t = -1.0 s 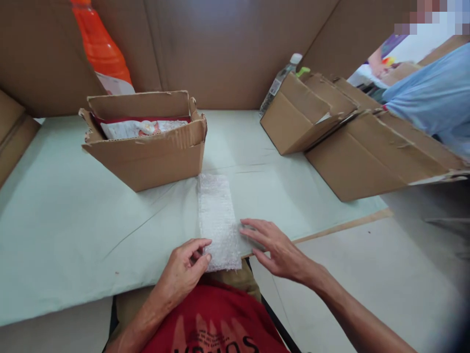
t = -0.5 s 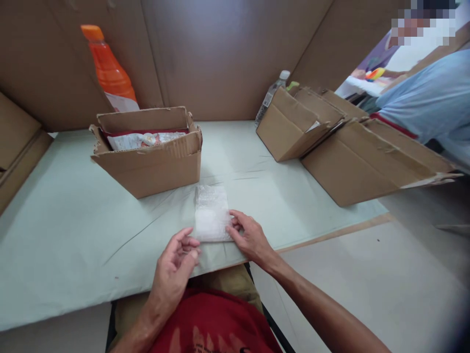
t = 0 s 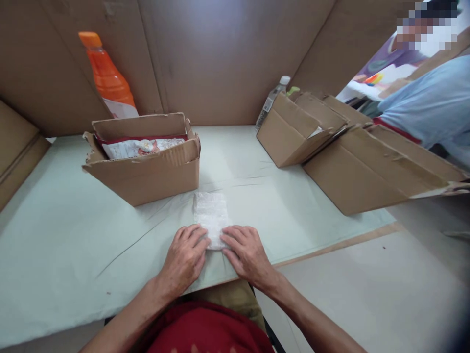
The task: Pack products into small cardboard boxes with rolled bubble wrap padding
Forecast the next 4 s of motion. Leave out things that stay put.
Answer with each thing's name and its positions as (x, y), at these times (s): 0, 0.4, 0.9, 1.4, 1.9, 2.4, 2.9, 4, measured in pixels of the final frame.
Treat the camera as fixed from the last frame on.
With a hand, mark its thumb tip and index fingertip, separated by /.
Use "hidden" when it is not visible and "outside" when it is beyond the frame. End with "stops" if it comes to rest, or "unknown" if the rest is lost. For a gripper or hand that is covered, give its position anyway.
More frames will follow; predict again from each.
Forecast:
bubble wrap strip: (211, 221) (207, 239) (203, 247) (203, 251) (191, 199) (167, 175) (151, 159) (151, 159)
small cardboard box with white and maroon pouch: (145, 165) (145, 165) (145, 165) (145, 165) (145, 165) (150, 155) (153, 161) (175, 205)
left hand: (200, 249)/(211, 244) (197, 247)/(202, 239) (193, 251)/(200, 239) (187, 254)/(199, 228) (118, 182)/(114, 152) (121, 186)/(121, 166) (111, 190)/(76, 164) (152, 233)/(145, 222)
right hand: (226, 250)/(220, 241) (226, 249)/(220, 240) (215, 246)/(208, 239) (213, 256)/(207, 242) (212, 200)/(206, 203) (160, 156)/(164, 160) (221, 147)/(220, 142) (235, 240)/(238, 175)

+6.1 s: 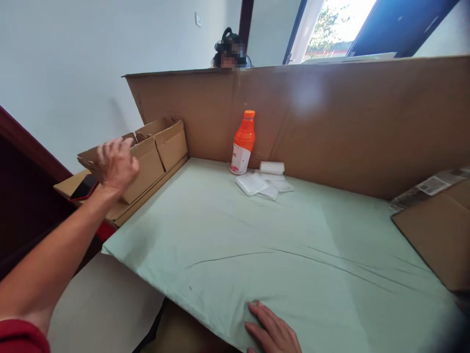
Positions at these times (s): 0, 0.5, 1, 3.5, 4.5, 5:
small cardboard box with red snack packs: (128, 169) (175, 209) (237, 257) (246, 218) (258, 202) (258, 202)
bubble wrap strip: hidden hidden hidden (330, 276) (317, 269) (315, 305)
left hand: (146, 157)/(141, 145) (155, 198)/(162, 180) unknown

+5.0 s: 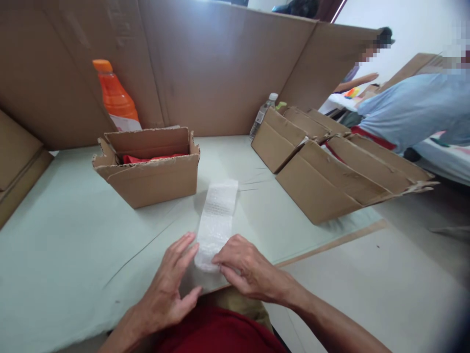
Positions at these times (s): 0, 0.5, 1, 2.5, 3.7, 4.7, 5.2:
small cardboard box with red snack packs: (149, 171) (149, 171) (149, 171) (149, 171) (149, 171) (149, 171) (160, 165)
bubble wrap strip: (217, 224) (219, 246) (215, 235) (215, 232) (213, 246) (211, 259) (227, 232)
left hand: (191, 277)/(199, 249) (200, 288)/(209, 286) (208, 276)/(218, 274) (201, 260)/(209, 245) (202, 261)/(208, 242) (203, 263)/(190, 230) (142, 174)/(140, 142)
right hand: (222, 267)/(214, 267) (239, 208)/(239, 201) (223, 190)/(220, 186) (227, 261)/(218, 254) (225, 259)/(219, 247) (217, 270)/(208, 242) (226, 235)/(222, 231)

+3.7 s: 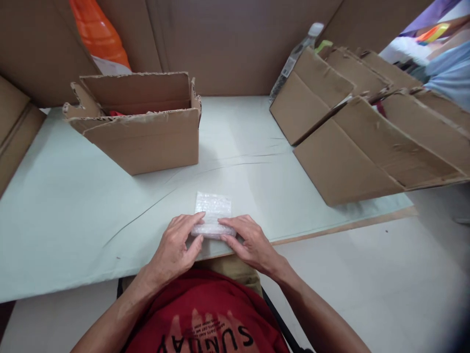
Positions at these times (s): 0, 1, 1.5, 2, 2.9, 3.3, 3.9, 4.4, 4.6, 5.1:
small cardboard box with red snack packs: (138, 127) (138, 127) (150, 124) (146, 195) (137, 206) (141, 198) (228, 163) (221, 168) (243, 144) (277, 113)
bubble wrap strip: (213, 218) (210, 230) (228, 205) (208, 209) (165, 217) (229, 179) (229, 179) (229, 179) hidden hidden
left hand: (198, 232)/(206, 214) (199, 235)/(187, 202) (125, 133)/(113, 83) (103, 247)/(120, 230) (90, 259)/(100, 252) (78, 250)/outside (179, 189)/(169, 174) (192, 179)/(184, 173) (219, 149)/(208, 142) (267, 134)/(262, 120)
right hand: (223, 232)/(217, 220) (213, 242)/(207, 214) (226, 209)/(223, 204) unknown

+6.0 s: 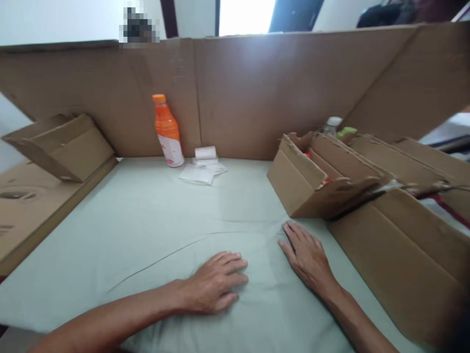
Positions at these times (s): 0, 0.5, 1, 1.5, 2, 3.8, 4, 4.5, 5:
small cardboard box with red and white packets: (62, 147) (62, 147) (69, 147) (94, 231) (111, 242) (147, 213) (151, 208) (148, 207) (147, 207)
bubble wrap strip: hidden hidden hidden hidden hidden (210, 144) (220, 169) (216, 244) (216, 238)
left hand: (235, 298)/(250, 281) (104, 181)/(105, 171) (69, 143)/(71, 143) (6, 278)/outside (92, 272)/(90, 269) (134, 239)/(131, 243) (135, 238)/(131, 237) (133, 239)/(124, 232) (134, 238)/(127, 232)
right hand: (283, 240)/(279, 227) (180, 254)/(173, 234) (175, 244)/(170, 230) (188, 226)/(187, 218) (172, 253)/(171, 232) (220, 144)/(218, 133) (234, 178)/(228, 165) (216, 294)/(212, 294) (194, 242)/(194, 212)

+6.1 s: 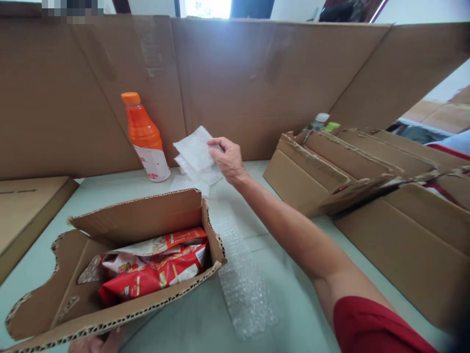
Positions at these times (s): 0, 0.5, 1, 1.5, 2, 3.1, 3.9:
small cardboard box with red and white packets: (131, 267) (129, 269) (139, 260) (131, 280) stops
bubble wrap strip: (245, 279) (245, 279) (245, 279) (237, 285) (249, 338) outside outside
small folded bubble wrap piece: (195, 150) (187, 177) hidden hidden hidden hidden hidden
right hand: (211, 151)/(205, 146) (206, 188)/(198, 182) (228, 239)/(212, 229) (261, 329)/(250, 325) outside outside (259, 352)/(250, 328)

